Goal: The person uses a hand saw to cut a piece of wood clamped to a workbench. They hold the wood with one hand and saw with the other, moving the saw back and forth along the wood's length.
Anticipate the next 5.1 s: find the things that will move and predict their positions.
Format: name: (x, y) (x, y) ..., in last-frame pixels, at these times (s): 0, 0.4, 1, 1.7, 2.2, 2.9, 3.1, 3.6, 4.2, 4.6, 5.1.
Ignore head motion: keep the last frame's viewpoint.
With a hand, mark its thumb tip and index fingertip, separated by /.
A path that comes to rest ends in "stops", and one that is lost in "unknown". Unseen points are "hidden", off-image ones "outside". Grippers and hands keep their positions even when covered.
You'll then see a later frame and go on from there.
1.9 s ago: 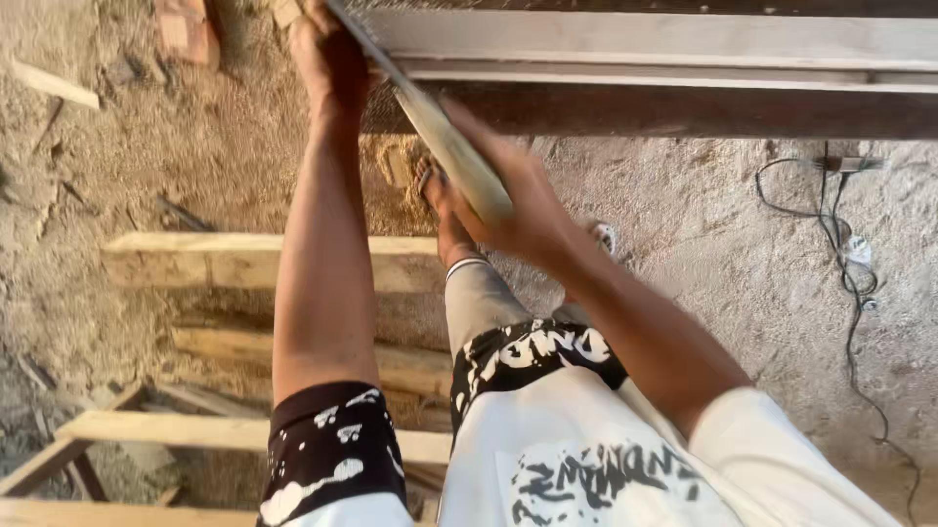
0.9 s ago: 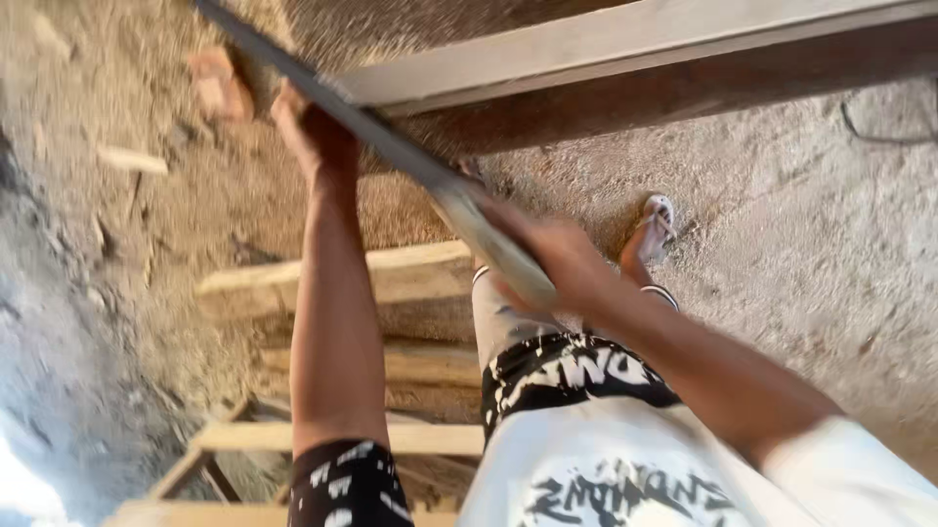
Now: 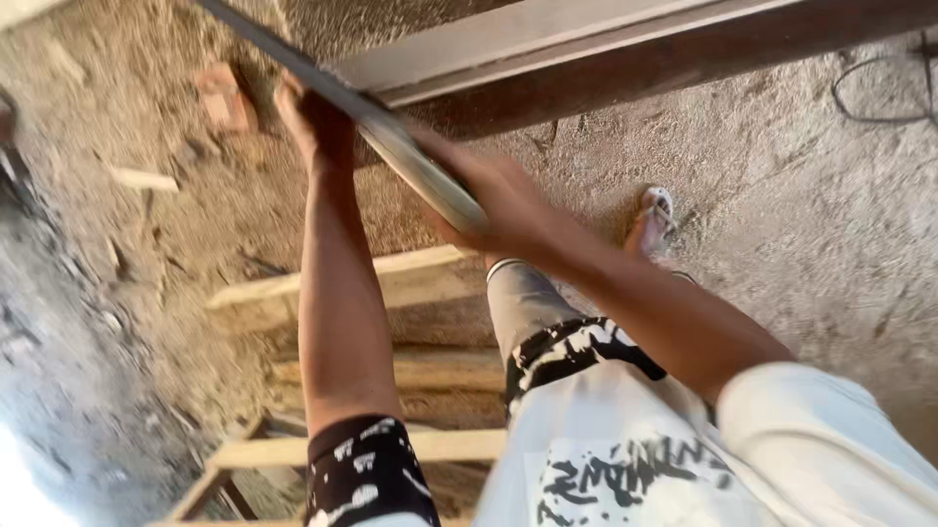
hand saw: (352, 105) (336, 75) (385, 121) (430, 183) (498, 215) (456, 185) (342, 102) (378, 100) (381, 116) (559, 252) (524, 236)
long pale wooden plank: (572, 32) (521, 39) (605, 17) (621, 29) (631, 7) (645, 15) (695, 12) outside outside (663, 4) (687, 13)
left hand: (290, 60)/(314, 61) (291, 86)/(303, 75) (295, 70)/(317, 66) (324, 69)/(342, 81) (312, 79)/(349, 85) (334, 64)/(341, 71) (327, 59)/(349, 69) (328, 61)/(344, 66) (327, 61)/(352, 68) (315, 74)/(350, 83) (322, 67)/(344, 78)
right hand: (448, 225)/(424, 145) (461, 231)/(437, 151) (489, 219)/(468, 166) (513, 253)/(482, 198) (602, 314)/(578, 262) (527, 237)/(502, 190) (413, 165)/(387, 111) (467, 187)/(445, 125) (473, 192)/(444, 142) (653, 351)/(632, 294) (597, 303)/(579, 244)

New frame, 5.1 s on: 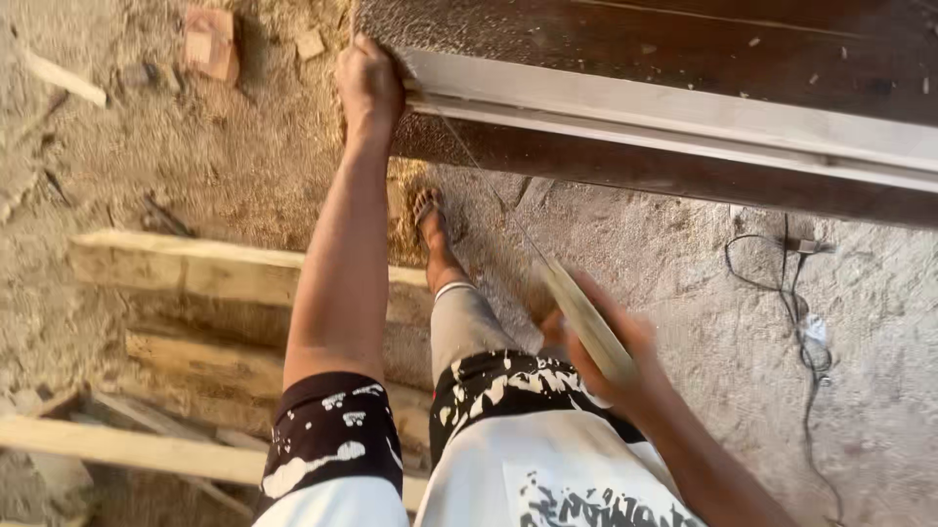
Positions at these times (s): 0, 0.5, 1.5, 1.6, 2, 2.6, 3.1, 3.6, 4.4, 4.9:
hand saw: (525, 237) (429, 91) (511, 185) (515, 184) (509, 198) (456, 134) (541, 205) (775, 173) outside outside
long pale wooden plank: (674, 122) (668, 116) (668, 106) (667, 104) (664, 104) (646, 107) (659, 119) (659, 119) (712, 123) (901, 83)
small wood offcut: hidden hidden hidden hidden hidden hidden (365, 102) (214, 16) hidden hidden
left hand: (368, 32)/(381, 51) (373, 39)/(389, 46) (356, 29)/(382, 54) (356, 28)/(383, 56) (356, 28)/(381, 61) (363, 33)/(384, 58) (311, 91)/(347, 90) (193, 24)/(195, 29) (612, 175)/(644, 74) (782, 142)/(802, 83)
right hand: (568, 314)/(573, 256) (468, 184)/(471, 121) (578, 307)/(589, 248) (576, 303)/(588, 246) (564, 307)/(574, 252) (503, 249)/(507, 177) (609, 297)/(632, 262) (704, 392)/(666, 398) outside outside

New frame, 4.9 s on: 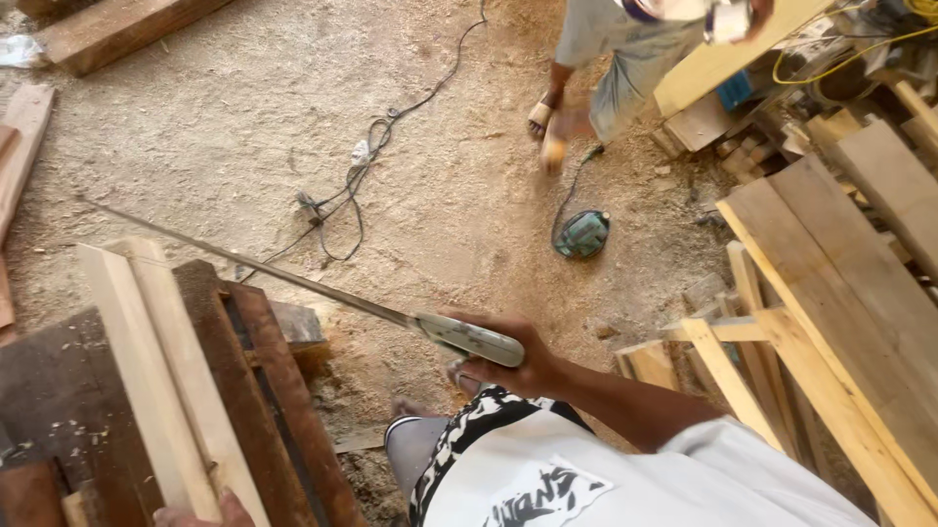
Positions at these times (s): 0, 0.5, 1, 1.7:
hand saw: (337, 296) (217, 255) (101, 271) (114, 362)
long pale wooden plank: (169, 388) (214, 396) (235, 449) (240, 425)
left hand: (234, 475)/(191, 506) (219, 457)/(203, 478) (190, 471)/(167, 484) (188, 478)/(173, 488)
right hand: (468, 374)/(453, 322) (354, 258)/(337, 263) (193, 252)/(191, 274) (176, 296)/(175, 315)

